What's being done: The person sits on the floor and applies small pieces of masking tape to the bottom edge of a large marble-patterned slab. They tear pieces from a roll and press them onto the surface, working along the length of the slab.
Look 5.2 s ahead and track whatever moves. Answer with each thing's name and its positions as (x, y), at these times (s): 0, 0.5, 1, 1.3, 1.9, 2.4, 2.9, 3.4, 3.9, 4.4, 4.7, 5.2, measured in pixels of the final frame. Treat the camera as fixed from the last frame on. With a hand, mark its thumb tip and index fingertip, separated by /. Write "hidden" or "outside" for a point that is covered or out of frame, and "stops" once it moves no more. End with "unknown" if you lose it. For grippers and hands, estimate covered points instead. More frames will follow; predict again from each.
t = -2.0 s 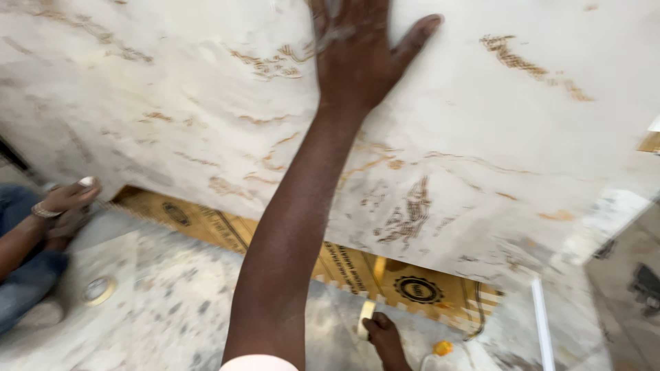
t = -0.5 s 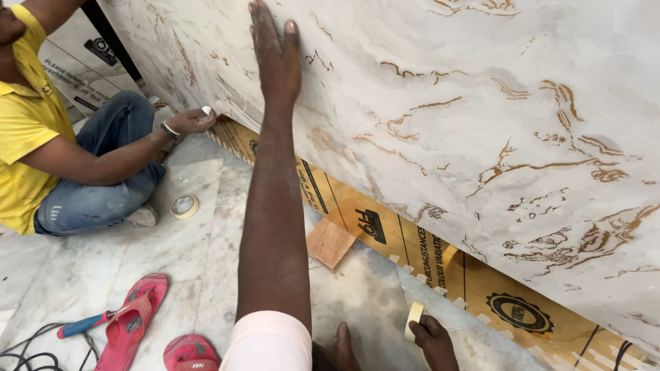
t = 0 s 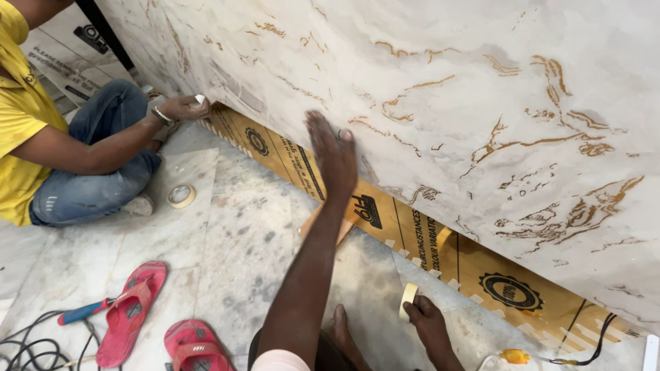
roll of masking tape: (408, 302) (421, 287) (420, 284) (413, 283) (410, 287) (410, 289) (411, 287) (411, 277) (412, 276) (414, 280) stops
left hand: (348, 129)/(314, 112) (404, 283)/(399, 294) (417, 310)/(415, 287) (415, 304)/(412, 279) (414, 303)/(415, 275) (414, 307)/(415, 276) (414, 299)/(416, 281) (406, 299)/(417, 284) (404, 300)/(414, 283) (414, 307)/(417, 289) (414, 308)/(416, 290) (416, 307)/(413, 284)
right hand: (405, 304)/(405, 308) (421, 291)/(417, 293) (427, 289)/(418, 289) (429, 289)/(429, 291) (438, 289)/(433, 293) (417, 292)/(426, 284) (429, 286)/(430, 284) (429, 291)/(433, 279) (430, 289)/(435, 278) (429, 291)/(435, 290) (434, 287)/(438, 285) (435, 289)/(441, 286)

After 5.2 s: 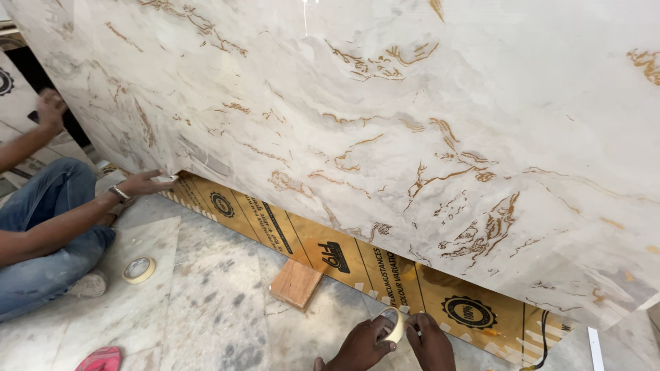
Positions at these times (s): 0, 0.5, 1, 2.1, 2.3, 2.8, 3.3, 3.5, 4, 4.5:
roll of masking tape: (390, 326) (378, 337) (391, 333) (388, 327) (386, 328) (380, 325) (380, 342) (375, 333) (373, 333) (360, 330)
left hand: (394, 348)/(388, 326) (383, 346)/(380, 325) (393, 352)/(390, 317) (390, 344)/(389, 311) (392, 341)/(390, 310) (389, 338)/(391, 314) (389, 341)/(387, 326) (386, 337)/(381, 328) (375, 323)/(373, 320) (362, 311)/(362, 303)
right hand: (409, 328)/(413, 324) (424, 325)/(427, 324) (405, 334)/(408, 333) (406, 329)/(408, 331) (405, 327)/(406, 330) (397, 329)/(399, 327) (390, 334)/(392, 330) (387, 336)/(389, 330) (380, 337)/(400, 306) (366, 336)/(368, 336)

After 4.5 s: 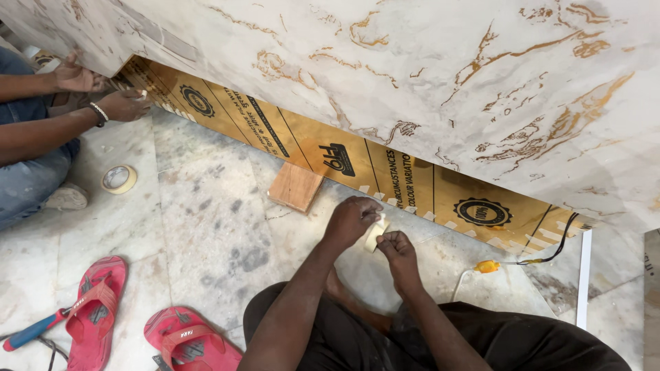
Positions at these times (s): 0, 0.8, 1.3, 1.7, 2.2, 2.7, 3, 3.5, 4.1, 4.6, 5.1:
roll of masking tape: (375, 235) (362, 230) (396, 231) (411, 237) (397, 245) (400, 242) (399, 242) (398, 247) (401, 253) (400, 252) (401, 264)
small piece of masking tape: hidden hidden (374, 213) (379, 216) (380, 224) (379, 226) (380, 227) hidden hidden hidden (377, 210)
left hand: (379, 217)/(379, 209) (354, 204)/(352, 201) (364, 206)/(359, 203) (367, 216)/(366, 195) (371, 225)/(380, 218) (381, 232)/(383, 221) (385, 234)/(382, 229) (387, 240)/(388, 236) (394, 238)/(394, 230) (395, 233)/(394, 227) (372, 216)/(378, 208)
right hand: (380, 239)/(381, 239) (361, 227)/(366, 216) (387, 227)/(389, 216) (398, 232)/(400, 219) (390, 239)/(389, 226) (391, 239)/(391, 226) (391, 237)/(396, 229) (398, 242)/(398, 239) (404, 235)/(402, 235) (409, 230)/(406, 230) (390, 259)/(400, 250)

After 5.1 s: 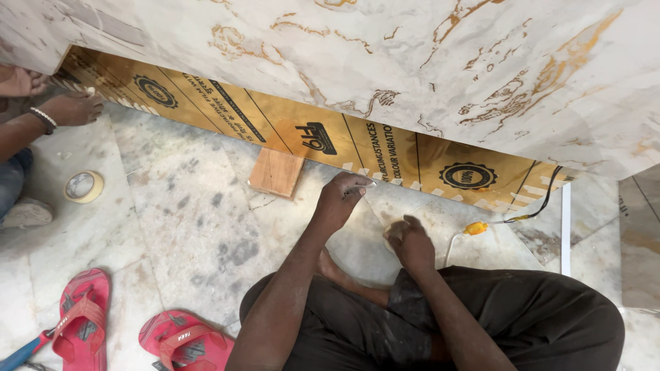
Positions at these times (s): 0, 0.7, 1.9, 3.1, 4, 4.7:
roll of masking tape: (396, 237) (404, 249) stops
small piece of masking tape: (368, 185) (376, 194) (347, 194) (331, 177) hidden hidden
left hand: (364, 192)/(369, 183) (370, 203)/(378, 191) (359, 208)/(343, 181) (323, 168)/(326, 164) (325, 164)/(329, 155) (327, 164)/(328, 157)
right hand: (386, 233)/(394, 223) (383, 198)/(386, 185) (355, 200)/(357, 196) (333, 185)/(334, 185) (334, 174)/(332, 175) (334, 177)/(332, 175)

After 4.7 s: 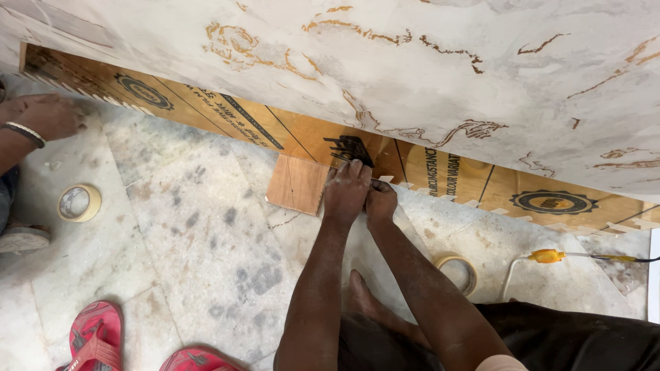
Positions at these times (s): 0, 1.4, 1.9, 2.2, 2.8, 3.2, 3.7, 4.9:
left hand: (362, 178)/(363, 169) (368, 175)/(347, 180) (372, 170)/(352, 183) (367, 168)/(365, 179) (364, 177)/(363, 177) (365, 176)/(362, 172) (364, 174)/(356, 174) (369, 173)/(363, 172)
right hand: (367, 186)/(364, 182) (369, 180)/(366, 180) (370, 178)/(368, 178) (371, 177)/(371, 177) (369, 185)/(361, 188) (372, 180)/(374, 179) (398, 221)/(396, 214) (425, 261)/(420, 253)

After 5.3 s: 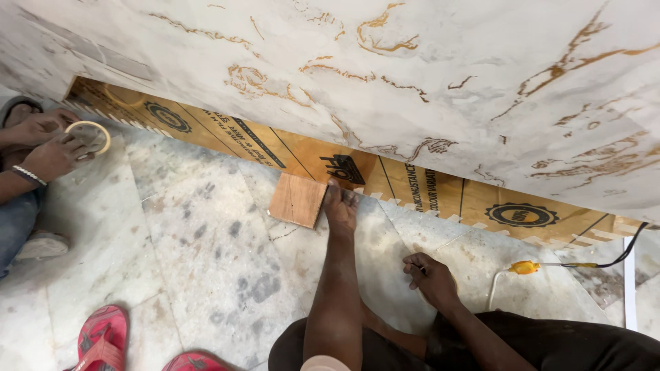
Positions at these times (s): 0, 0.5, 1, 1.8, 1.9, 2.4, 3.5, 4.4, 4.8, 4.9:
left hand: (333, 180)/(341, 181) (378, 196)/(349, 187) (389, 193)/(349, 180) (375, 203)/(348, 187) (375, 203)/(348, 185) (377, 208)/(363, 199) (408, 211)/(394, 195) (431, 270)/(423, 265) (425, 268)/(416, 262) (425, 273)/(417, 264)
right hand: (410, 268)/(406, 263) (408, 265)/(404, 260) (408, 264)/(404, 259) (407, 265)/(403, 261) (407, 265)/(404, 260) (406, 264)/(403, 260) (423, 264)/(421, 264) (431, 276)/(440, 275) (443, 267)/(448, 254) (453, 260)/(471, 240)

